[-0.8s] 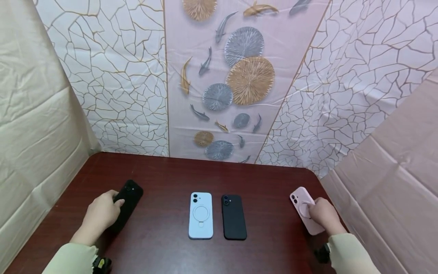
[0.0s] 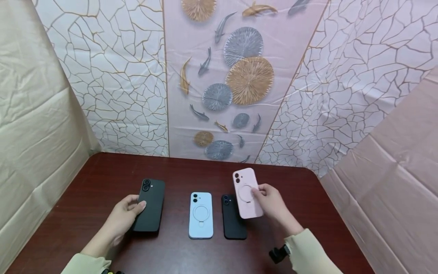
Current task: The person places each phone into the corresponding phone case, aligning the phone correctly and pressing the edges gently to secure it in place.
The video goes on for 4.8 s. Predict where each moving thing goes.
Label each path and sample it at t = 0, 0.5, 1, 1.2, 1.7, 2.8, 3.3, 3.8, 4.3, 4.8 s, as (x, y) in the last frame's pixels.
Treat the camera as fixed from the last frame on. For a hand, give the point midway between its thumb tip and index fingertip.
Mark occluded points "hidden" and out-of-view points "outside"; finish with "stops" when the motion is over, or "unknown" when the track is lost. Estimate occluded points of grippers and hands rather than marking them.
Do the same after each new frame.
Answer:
black phone: (149, 205) (157, 206) (166, 205) (169, 205) (169, 205) (166, 208) hidden hidden hidden hidden
pink phone case with ring stand: (248, 193) (219, 194) (199, 197) (195, 200) (190, 204) (180, 208) stops
left hand: (151, 199) (158, 200) (165, 200) (169, 201) (170, 201) (172, 202) (179, 203) (175, 203) stops
right hand: (257, 189) (229, 189) (210, 193) (205, 194) (202, 198) (192, 203) stops

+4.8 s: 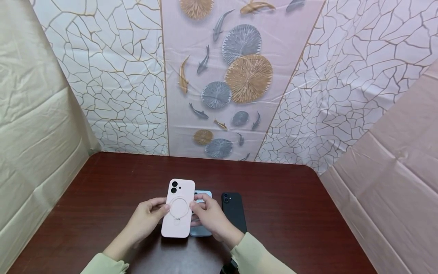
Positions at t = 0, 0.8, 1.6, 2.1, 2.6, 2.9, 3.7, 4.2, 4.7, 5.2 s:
pink phone case with ring stand: (179, 209) (174, 213) (172, 220) (172, 222) (171, 222) (170, 221) (174, 217) (174, 218) stops
left hand: (176, 202) (174, 199) (174, 205) (174, 205) (173, 205) (172, 204) (172, 192) (171, 191) (170, 192) (169, 193)
right hand: (195, 201) (189, 204) (191, 202) (192, 203) (192, 199) (191, 199) (189, 203) (187, 203) stops

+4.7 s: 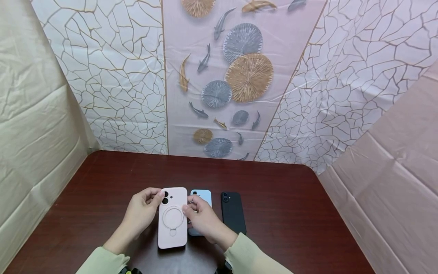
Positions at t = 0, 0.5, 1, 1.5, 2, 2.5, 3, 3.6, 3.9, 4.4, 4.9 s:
pink phone case with ring stand: (172, 218) (173, 220) (172, 221) (167, 221) (172, 218) (171, 220) (176, 213) (175, 213) (178, 210) (184, 201) (184, 201)
left hand: (170, 191) (168, 193) (171, 194) (170, 192) (173, 193) (173, 194) (174, 197) (173, 196) (176, 199) (180, 205) (181, 208)
right hand: (186, 203) (185, 204) (185, 205) (181, 206) (184, 203) (183, 205) (190, 199) (190, 199) (193, 196) (199, 190) (199, 190)

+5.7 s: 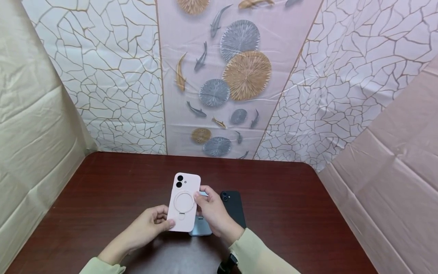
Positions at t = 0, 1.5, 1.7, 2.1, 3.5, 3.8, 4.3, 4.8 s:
pink phone case with ring stand: (183, 202) (173, 198) (171, 196) (170, 198) (159, 214) stops
left hand: (181, 218) (170, 200) (168, 199) (167, 201) (157, 209) (156, 209) (156, 211) (157, 213)
right hand: (198, 191) (187, 207) (185, 206) (183, 209) (172, 210) (172, 211) stops

